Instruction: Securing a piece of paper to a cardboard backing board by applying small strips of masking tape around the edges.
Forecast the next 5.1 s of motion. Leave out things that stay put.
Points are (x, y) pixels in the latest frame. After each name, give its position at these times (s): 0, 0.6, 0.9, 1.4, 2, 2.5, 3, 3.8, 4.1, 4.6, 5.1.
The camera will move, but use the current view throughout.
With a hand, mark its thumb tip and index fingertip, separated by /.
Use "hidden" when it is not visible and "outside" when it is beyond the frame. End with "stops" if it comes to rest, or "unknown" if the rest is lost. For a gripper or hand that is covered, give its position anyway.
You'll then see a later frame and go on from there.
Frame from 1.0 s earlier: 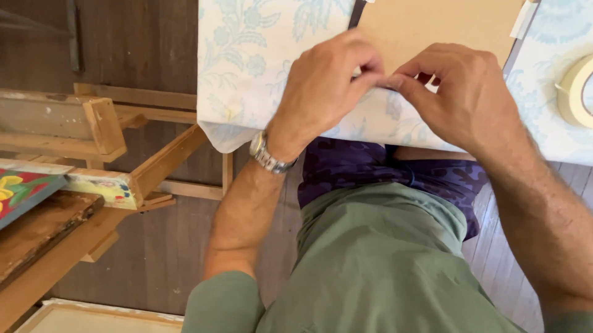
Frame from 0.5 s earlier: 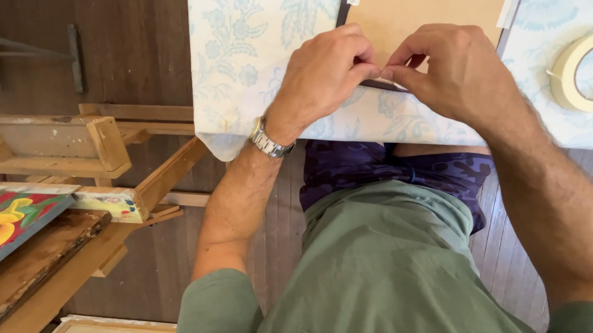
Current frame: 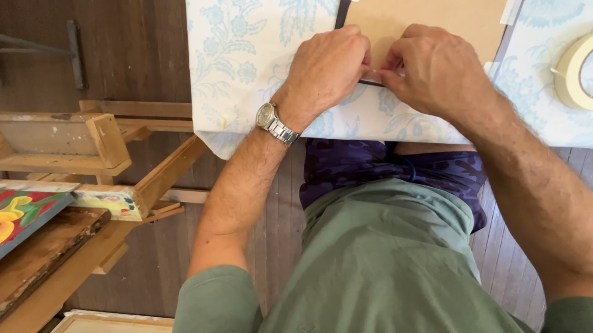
blue-handled scissors: hidden hidden hidden hidden hidden hidden hidden (462, 178) (439, 108) (358, 52) (346, 44)
left hand: (361, 62)/(356, 68) (354, 53)/(351, 69) (360, 52)/(354, 63) (354, 29)/(362, 31) (347, 32)/(363, 23) (370, 23)/(385, 2) (502, 70)/(500, 64) (324, 70)/(319, 54) (323, 69)/(314, 60) (310, 67)/(308, 51) (307, 64)/(303, 52)
right hand: (368, 71)/(395, 73) (375, 64)/(400, 67) (370, 59)/(398, 68) (358, 66)/(395, 54) (366, 75)/(394, 41) outside unknown

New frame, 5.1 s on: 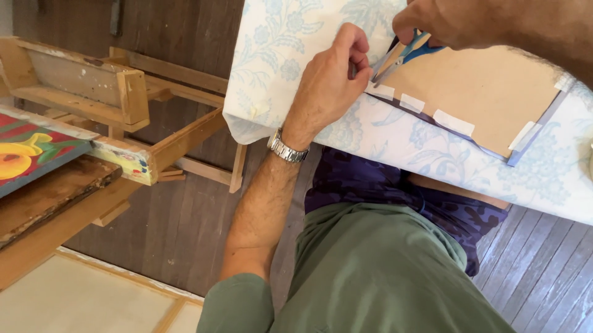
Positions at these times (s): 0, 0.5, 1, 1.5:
left hand: (362, 71)/(362, 58) (370, 80)/(365, 83) stops
right hand: (434, 40)/(417, 38) (429, 43)/(410, 41) (426, 42)/(411, 47) (429, 47)/(407, 46)

